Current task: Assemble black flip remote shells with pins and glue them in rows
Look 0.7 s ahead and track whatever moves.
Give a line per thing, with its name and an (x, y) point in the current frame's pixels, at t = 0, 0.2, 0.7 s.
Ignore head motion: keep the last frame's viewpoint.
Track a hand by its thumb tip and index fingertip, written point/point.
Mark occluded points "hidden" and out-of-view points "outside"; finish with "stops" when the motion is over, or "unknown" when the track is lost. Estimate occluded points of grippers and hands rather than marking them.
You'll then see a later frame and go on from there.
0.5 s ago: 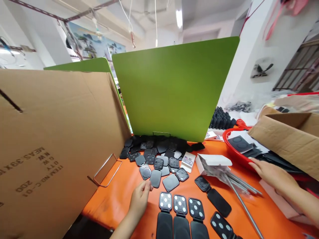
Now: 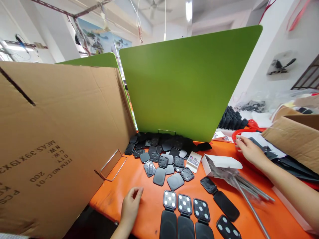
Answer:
left hand: (142, 188)/(142, 193) (143, 190)/(142, 200) (137, 134)/(138, 132)
right hand: (236, 140)/(235, 137) (228, 132)/(229, 129) (221, 122)/(219, 121)

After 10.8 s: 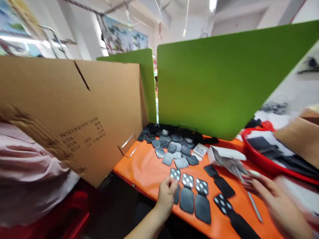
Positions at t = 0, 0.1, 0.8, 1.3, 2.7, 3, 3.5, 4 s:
left hand: (178, 180)/(173, 190) (183, 189)/(177, 200) (193, 191)/(196, 203) (198, 193)/(195, 207) (199, 199)/(216, 207) (201, 198)/(223, 210) (203, 202)/(221, 212) (206, 215)/(203, 226)

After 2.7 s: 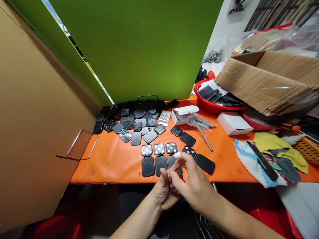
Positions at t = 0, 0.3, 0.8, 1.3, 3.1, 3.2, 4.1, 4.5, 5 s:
black flip shell with silver dots: (199, 159) (199, 159) (199, 159) (199, 159) (178, 175) (178, 176) (162, 162) (167, 168) (171, 173)
black and green utility knife: (262, 161) (262, 161) (262, 161) (262, 161) (272, 152) (266, 153) (188, 173) (192, 162) (253, 154)
left hand: (162, 168)/(180, 162) (163, 167)/(184, 163) (166, 168)/(184, 163) (171, 177)/(171, 184) (185, 173)/(190, 164) (184, 172)/(189, 163) (163, 167)/(166, 151) (167, 170)/(171, 155) (174, 162)/(179, 157)
right hand: (175, 171)/(174, 157) (174, 171)/(173, 158) (178, 172)/(175, 159) (188, 173)/(187, 168) (266, 156)/(271, 158) unknown

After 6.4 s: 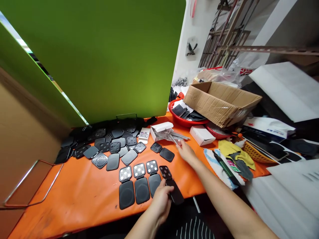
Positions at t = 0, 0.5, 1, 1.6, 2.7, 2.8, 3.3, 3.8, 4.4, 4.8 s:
silver metal rod: (175, 141) (175, 141) (172, 137) (171, 137) (169, 142) (169, 144) (174, 143) (171, 135) (170, 139) (175, 148)
left hand: (175, 189)/(174, 175) (177, 149)/(178, 148) (179, 138)/(178, 139) (161, 162)/(161, 163) (175, 198)/(173, 179) (172, 198)/(170, 178) (171, 150)/(173, 150) (175, 139)/(173, 140) (159, 163)/(162, 167) (162, 168)/(165, 169)
right hand: (177, 146)/(176, 144) (179, 145)/(177, 150) (177, 148)/(174, 149) (194, 200)/(191, 205) (167, 158)/(169, 154) (167, 158)/(169, 157) (176, 148)/(175, 153) (181, 185)/(178, 186) (171, 161)/(174, 155) (170, 155)/(173, 158)

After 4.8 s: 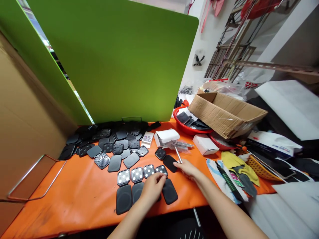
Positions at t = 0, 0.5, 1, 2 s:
plain black flip shell: (167, 160) (167, 160) (167, 160) (175, 162)
silver metal rod: (178, 155) (176, 149) (183, 145) (182, 146)
left hand: (164, 175)/(167, 176) (178, 156)/(181, 155) (181, 153)/(183, 152) (171, 155)/(165, 147)
right hand: (172, 162)/(175, 165) (180, 160)/(178, 160) (184, 173)/(182, 176) (184, 195)/(180, 198)

